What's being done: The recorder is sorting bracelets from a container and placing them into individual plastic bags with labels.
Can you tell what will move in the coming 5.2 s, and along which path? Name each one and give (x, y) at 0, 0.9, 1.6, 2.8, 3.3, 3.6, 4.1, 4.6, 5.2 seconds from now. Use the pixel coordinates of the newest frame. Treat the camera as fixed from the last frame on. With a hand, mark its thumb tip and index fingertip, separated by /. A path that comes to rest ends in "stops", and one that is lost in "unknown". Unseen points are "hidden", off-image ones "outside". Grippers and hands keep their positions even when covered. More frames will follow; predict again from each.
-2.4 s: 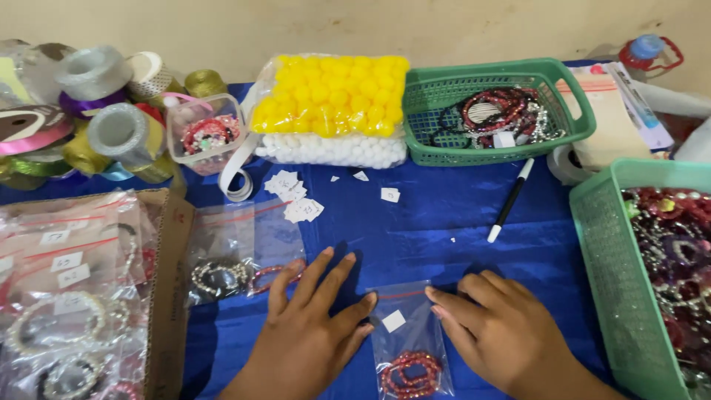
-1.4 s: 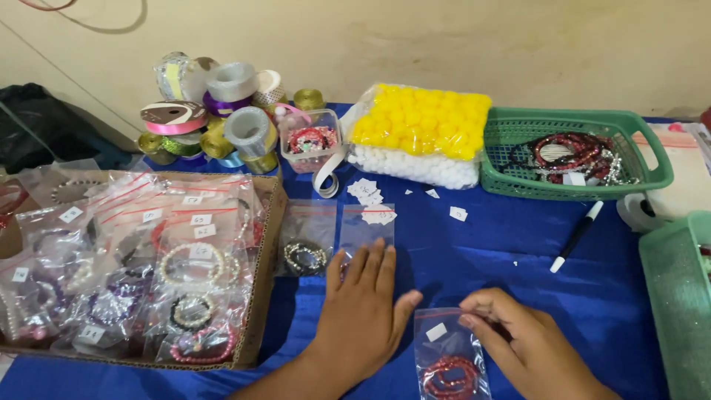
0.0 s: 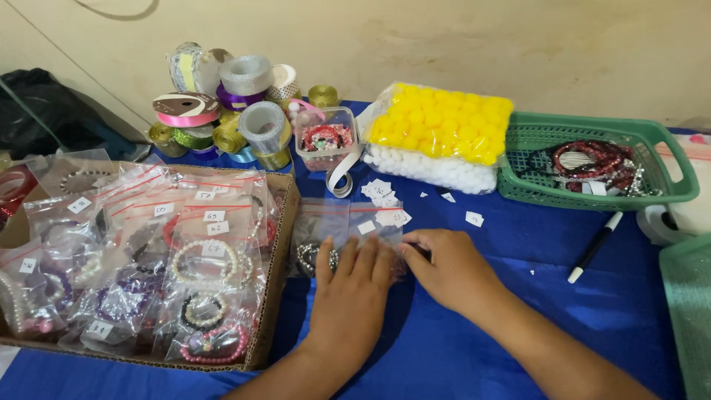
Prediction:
zip bag with red bead bracelets: (378, 242) (377, 243) (392, 239) (389, 231) stops
left hand: (383, 280)/(381, 244) (389, 284)/(350, 217) (417, 298)/(395, 237) (465, 340)/(469, 306) (447, 328)/(451, 302) (673, 332)/(683, 303) outside outside outside
right hand: (404, 250)/(402, 241) (407, 248)/(407, 236) (410, 263)/(409, 247) (492, 346)/(503, 302) (534, 398)/(532, 353) outside outside outside outside

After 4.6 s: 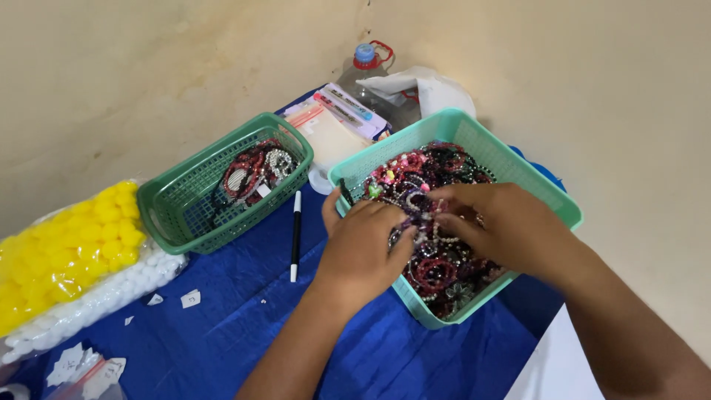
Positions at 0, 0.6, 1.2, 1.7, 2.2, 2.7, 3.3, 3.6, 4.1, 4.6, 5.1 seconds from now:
silver bead bracelet with charm: hidden hidden hidden hidden (470, 250) (258, 343) (238, 392) outside outside (264, 389) (257, 381)
red bead bracelet: hidden hidden hidden hidden hidden (231, 355) outside (203, 398) (231, 375) (391, 273) hidden
left hand: (412, 236)/(406, 227) (400, 231)/(384, 218) (395, 230)/(395, 223) (385, 265)/(382, 246) (263, 397)/(261, 374) outside/(195, 369) outside/(192, 380) outside/(204, 381) outside/(196, 362) outside/(237, 388) (230, 395)/(216, 371)
right hand: (435, 218)/(428, 201) (455, 255)/(439, 245) (454, 211)/(445, 182) (461, 276)/(467, 268) (436, 256)/(448, 251) (258, 337)/(265, 332) (249, 375)/(242, 365) outside/(210, 386) (246, 370)/(241, 355) (360, 258)/(367, 237) (357, 166)/(339, 159)

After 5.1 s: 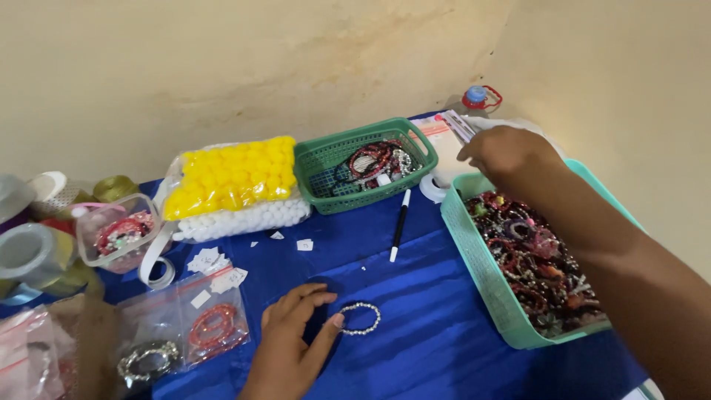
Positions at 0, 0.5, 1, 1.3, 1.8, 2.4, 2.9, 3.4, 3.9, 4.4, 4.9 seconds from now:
silver bead bracelet with charm: (358, 319) (350, 326) (348, 330) (345, 330) (338, 339) (365, 316) (360, 305) (352, 286) stops
clear zip bag with white label: hidden (455, 172) (460, 173) (438, 202) (327, 308) (309, 326) (313, 322) (306, 339) (308, 339) (310, 304) (307, 307)
left hand: (337, 321)/(328, 298) (337, 335)/(331, 309) (335, 339)/(329, 313) (324, 325)/(325, 317) (310, 319)/(307, 312) (300, 328)/(283, 302) (336, 339)/(291, 279) (347, 362)/(321, 283) (336, 366)/(325, 290) (338, 342)/(331, 324) (342, 332)/(335, 333)
right hand: (480, 167)/(464, 157) (462, 168)/(460, 158) (465, 164)/(471, 160) (433, 185)/(437, 179) (351, 350)/(343, 326) (374, 308)/(377, 296) (351, 322)/(353, 290) (356, 330)/(354, 303) (351, 335)/(345, 328) (359, 317)/(352, 317) (352, 337)/(348, 336)

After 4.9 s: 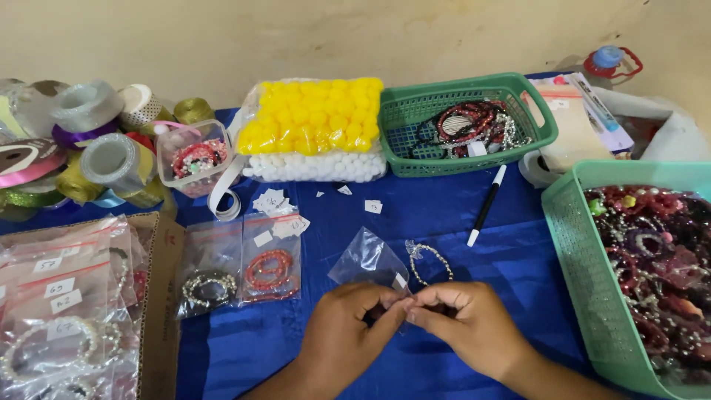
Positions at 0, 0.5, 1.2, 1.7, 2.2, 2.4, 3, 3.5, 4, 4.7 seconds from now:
clear zip bag with white label: (371, 272) (369, 289) (387, 318) (385, 356) (370, 345) (368, 338) (381, 308) (389, 316) (386, 317) (384, 304)
left hand: (408, 308)/(398, 306) (400, 314)/(388, 314) (383, 292)/(391, 258) (382, 319)/(400, 298) (376, 299)/(386, 268) (372, 292)/(379, 263) (403, 340)/(383, 259) (412, 357)/(400, 274) (406, 359)/(397, 270) (412, 344)/(376, 265)
right hand: (412, 313)/(407, 311) (409, 310)/(410, 312) (413, 312)/(402, 305) (424, 314)/(406, 312) (410, 343)/(417, 330) (411, 341)/(420, 332) (408, 323)/(398, 315) (416, 319)/(402, 305) (402, 339)/(396, 296) (430, 291)/(436, 273)

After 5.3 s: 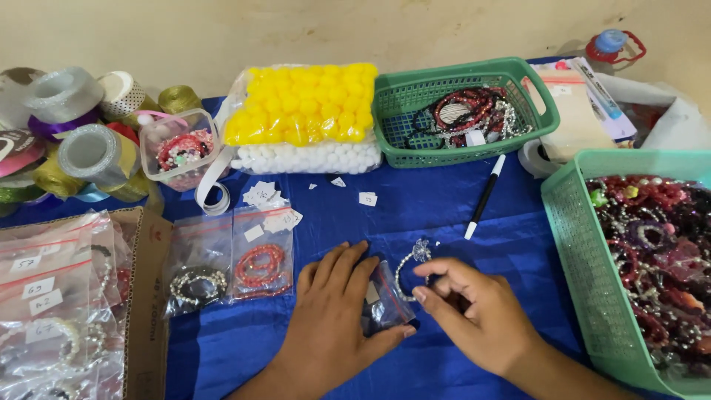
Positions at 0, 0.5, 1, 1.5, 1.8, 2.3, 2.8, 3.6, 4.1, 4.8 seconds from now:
silver bead bracelet with charm: (413, 274) (418, 283) (426, 277) (413, 285) (399, 300) (387, 306) (385, 308) (387, 332) (389, 330) (395, 326)
clear zip bag with white label: (382, 300) (383, 302) (384, 302) (384, 303) (385, 304) (385, 306) (387, 306) (387, 323) (392, 310) (396, 308)
left hand: (409, 335)/(373, 256) (409, 336)/(373, 257) (410, 337)/(374, 259) (414, 338)/(375, 260) (411, 341)/(375, 261) (411, 342)/(380, 262) (414, 346)/(380, 260) (390, 302)/(379, 271) (379, 296)/(377, 273) (380, 306)/(390, 291)
right hand: (420, 295)/(421, 277) (435, 287)/(410, 253) (441, 275)/(439, 250) (426, 284)/(433, 267) (422, 296)/(417, 269) (418, 293)/(415, 278) (415, 297)/(413, 260) (413, 296)/(413, 251) (417, 292)/(416, 252) (407, 307)/(405, 282)

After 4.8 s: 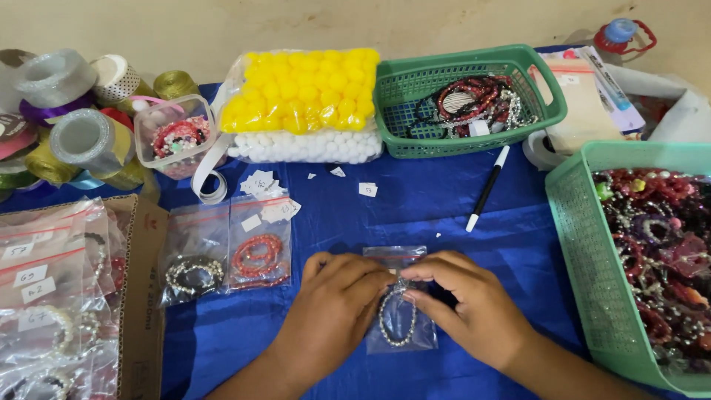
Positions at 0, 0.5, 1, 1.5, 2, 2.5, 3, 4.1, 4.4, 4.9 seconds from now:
silver bead bracelet with charm: (398, 317) (398, 317) (392, 319) (394, 320) (396, 323) (393, 322) (388, 314) (402, 304) (393, 298) (389, 300)
clear zip bag with white label: (399, 299) (398, 300) (394, 298) (396, 298) (396, 301) (398, 301) (391, 297) (402, 289) (391, 267) (392, 272)
left hand: (383, 297)/(392, 282) (365, 300)/(390, 271) (363, 302)/(393, 280) (381, 306)/(383, 275) (379, 297)/(351, 287) (377, 294)/(361, 257) (385, 291)/(378, 262) (383, 292)/(387, 269) (378, 288)/(384, 277) (369, 287)/(373, 264)
right hand: (409, 298)/(407, 273) (431, 284)/(411, 273) (440, 299)/(406, 286) (422, 280)/(434, 270) (416, 288)/(422, 280) (416, 282)/(423, 252) (416, 282)/(419, 271) (426, 281)/(425, 264) (419, 293)/(410, 279) (423, 297)/(413, 280)

